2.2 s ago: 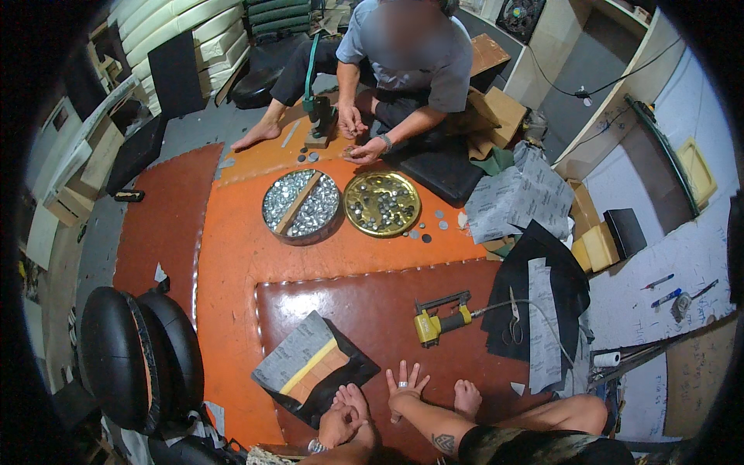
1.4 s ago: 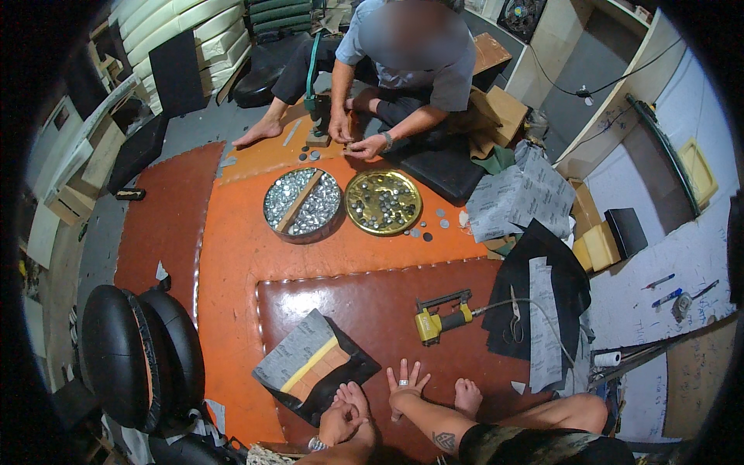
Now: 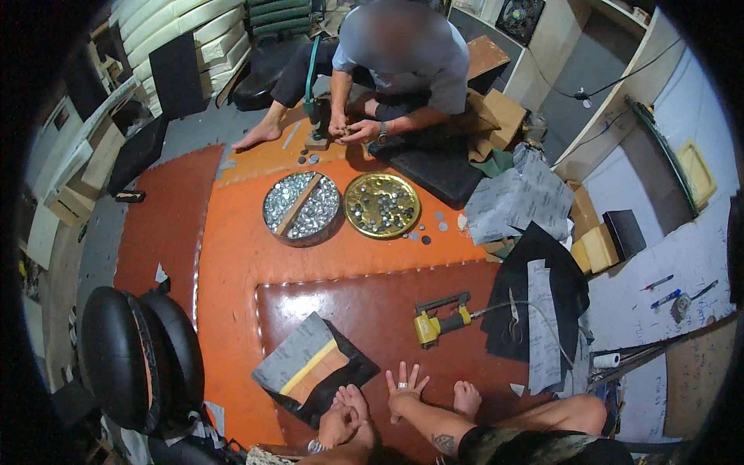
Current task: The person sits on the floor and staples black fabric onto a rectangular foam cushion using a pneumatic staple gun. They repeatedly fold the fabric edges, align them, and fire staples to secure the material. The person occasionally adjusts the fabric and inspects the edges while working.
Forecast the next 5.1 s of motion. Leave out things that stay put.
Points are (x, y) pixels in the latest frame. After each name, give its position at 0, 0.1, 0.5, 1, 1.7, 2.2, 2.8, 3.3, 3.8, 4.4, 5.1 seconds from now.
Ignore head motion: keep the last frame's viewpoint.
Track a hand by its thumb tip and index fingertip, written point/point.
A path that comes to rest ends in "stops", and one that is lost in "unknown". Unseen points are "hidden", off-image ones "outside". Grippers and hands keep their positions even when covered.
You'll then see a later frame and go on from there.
black fabric-covered rectangular cushion: (314, 369) (314, 369) (314, 369) (314, 369) (314, 369) (314, 369) (314, 369) (314, 369) (314, 369) (314, 369) (329, 377)
right hand: (394, 422)/(388, 371) (394, 422)/(388, 371) (394, 422)/(388, 371) (393, 421)/(388, 371) (395, 422)/(396, 370) (396, 422)/(397, 369) (397, 422)/(397, 370) (397, 421)/(397, 370) (397, 422)/(398, 370) (390, 391)/(399, 359) (364, 369)/(369, 355)

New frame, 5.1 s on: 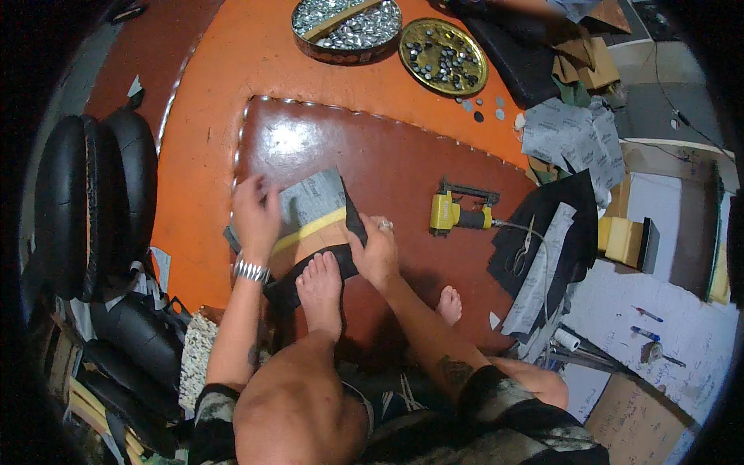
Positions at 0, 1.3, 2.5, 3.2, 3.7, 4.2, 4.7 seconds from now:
black fabric-covered rectangular cushion: (309, 234) (310, 236) (308, 253) (315, 250) (315, 251) (327, 231) (338, 236)
yellow pneumatic staple gun: (460, 210) (460, 210) (461, 206) (388, 231) (407, 190) stops
left hand: (278, 190)/(262, 181) (323, 197)/(324, 206) (360, 258)/(365, 241) (370, 264)/(366, 254) (306, 264)/(301, 254) (301, 218)/(293, 206) (312, 228)/(308, 206)
right hand: (352, 234)/(363, 219) (336, 242)/(340, 235) (454, 228)/(458, 193) (378, 246)/(387, 237) (404, 206)/(416, 183) (350, 253)/(375, 236) (365, 220)/(371, 215)

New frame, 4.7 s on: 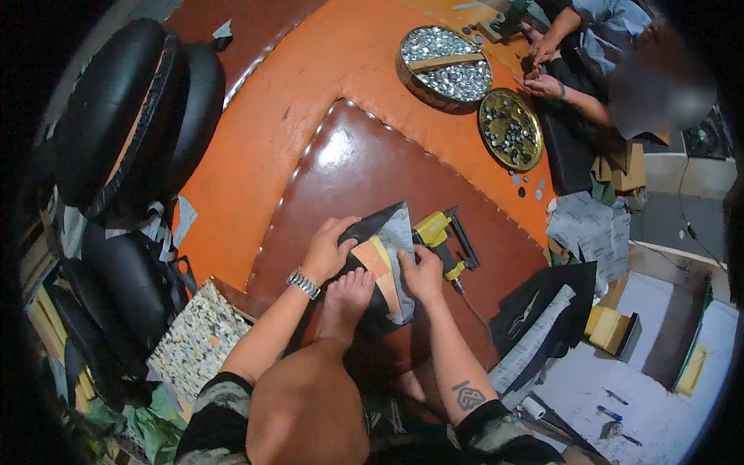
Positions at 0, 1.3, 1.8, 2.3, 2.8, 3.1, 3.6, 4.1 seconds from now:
black fabric-covered rectangular cushion: (374, 258) (369, 261) (370, 240) (369, 235) (370, 259) (370, 256) (367, 260) (358, 260)
left hand: (352, 242)/(356, 221) (351, 242)/(360, 220) (343, 231)/(345, 225) (344, 232)/(350, 221) (347, 233)/(358, 222) (349, 235)/(358, 224) (357, 236)/(364, 229) (357, 240)/(373, 236)
right hand: (402, 251)/(406, 248) (376, 222)/(384, 217) (352, 250)/(364, 239) (352, 250)/(360, 243) (395, 202)/(408, 196) (381, 212)/(385, 222) (383, 230)/(381, 227) (377, 254)/(373, 247)

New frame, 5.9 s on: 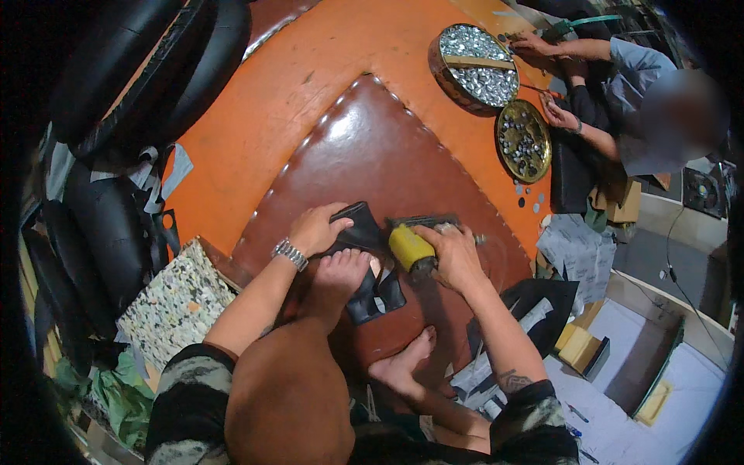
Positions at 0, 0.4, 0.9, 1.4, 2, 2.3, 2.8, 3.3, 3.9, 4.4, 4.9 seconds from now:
black fabric-covered rectangular cushion: (367, 256) (370, 265) (354, 218) (351, 226) (346, 201) (344, 211) (348, 219) (346, 211) (355, 209) (354, 214) (353, 219)
yellow pneumatic staple gun: (421, 242) (391, 221) (454, 234) (454, 234) (454, 234) (454, 234) (446, 234) (407, 249) (403, 243) (404, 245) (404, 231)
left hand: (349, 219)/(346, 206) (349, 219)/(347, 206) (331, 176)/(322, 172) (342, 223)/(330, 202) (392, 213)/(364, 236) (363, 231)/(347, 234) (361, 236)/(333, 247) (360, 234)/(337, 241) (373, 203)/(343, 207) (357, 209)/(342, 211) (346, 213)/(333, 213)
right hand: (425, 256)/(423, 225) (405, 225)/(393, 213) (406, 263)/(423, 250) (372, 273)/(378, 262) (363, 254)/(369, 255) (364, 263)/(366, 266) (434, 253)/(445, 222) (409, 262)/(399, 241) (408, 258)/(395, 234) (410, 256)/(394, 233) (415, 241)/(404, 219)

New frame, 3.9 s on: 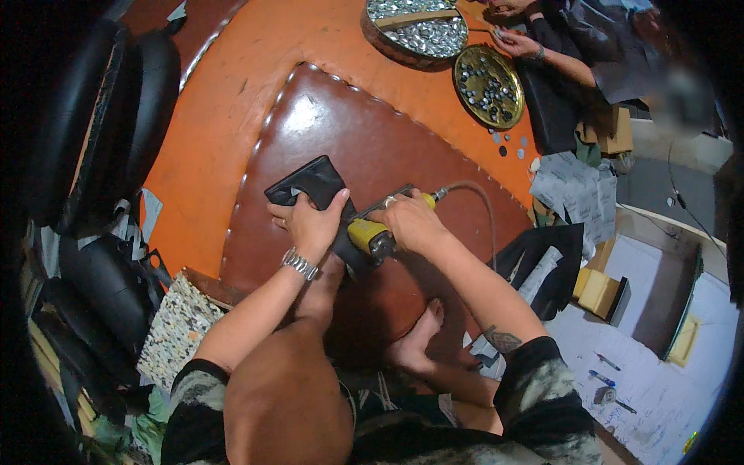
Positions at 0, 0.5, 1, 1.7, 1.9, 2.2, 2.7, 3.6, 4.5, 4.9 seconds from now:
black fabric-covered rectangular cushion: (325, 203) (326, 209) (327, 214) (329, 216) (327, 210) (315, 191) (333, 193) (334, 198) (328, 197) (300, 212)
yellow pneumatic staple gun: (381, 227) (383, 228) (378, 214) (371, 185) (367, 184) (439, 191) (447, 201) stops
left hand: (341, 194)/(315, 205) (327, 204)/(314, 209) (317, 210)/(306, 213) (318, 210)/(309, 214) (314, 194)/(304, 199) (324, 206)/(310, 220) (360, 232)/(330, 226) (348, 237)/(333, 227) (333, 238)/(320, 233) (305, 239)/(309, 232)
right hand: (391, 240)/(373, 219) (394, 238)/(372, 218) (393, 222)/(377, 202) (382, 196)/(369, 174) (382, 197)/(370, 170) (427, 220)/(432, 191) (350, 260)/(363, 217) (356, 256)/(376, 219) (338, 249)/(369, 214) (333, 269)/(344, 232)

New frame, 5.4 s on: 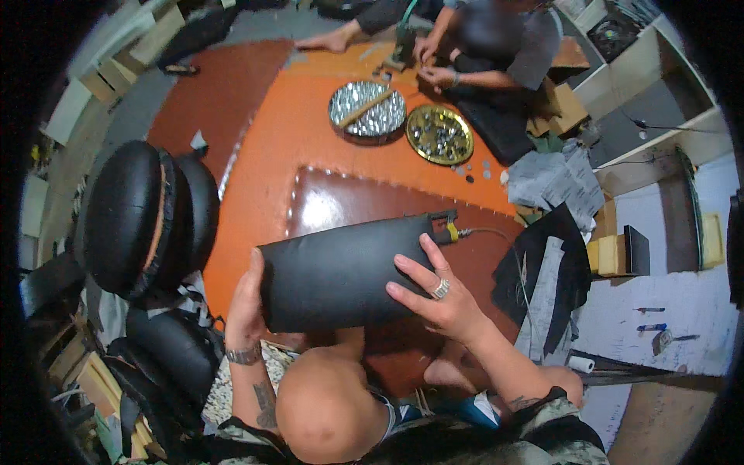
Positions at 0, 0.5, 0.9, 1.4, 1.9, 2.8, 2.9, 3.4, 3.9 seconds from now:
black fabric-covered rectangular cushion: (346, 274) (335, 404) (402, 456) (391, 429) (363, 448) (351, 394) (347, 395) (342, 392) (358, 400)
left hand: (248, 249)/(287, 252) (203, 436)/(217, 390) outside/(261, 435) (344, 428)/(339, 411) (282, 417)/(274, 376) (353, 380)/(296, 339) (348, 373)/(295, 338) (297, 322)/(303, 337) (283, 317)/(306, 331)
right hand: (420, 294)/(390, 280) (525, 313)/(460, 303) (595, 399)/(542, 388) (444, 435)/(448, 406) (311, 395)/(338, 370) (378, 424)/(377, 396) (369, 426)/(370, 398) (335, 399)/(357, 378) (342, 405)/(356, 337)

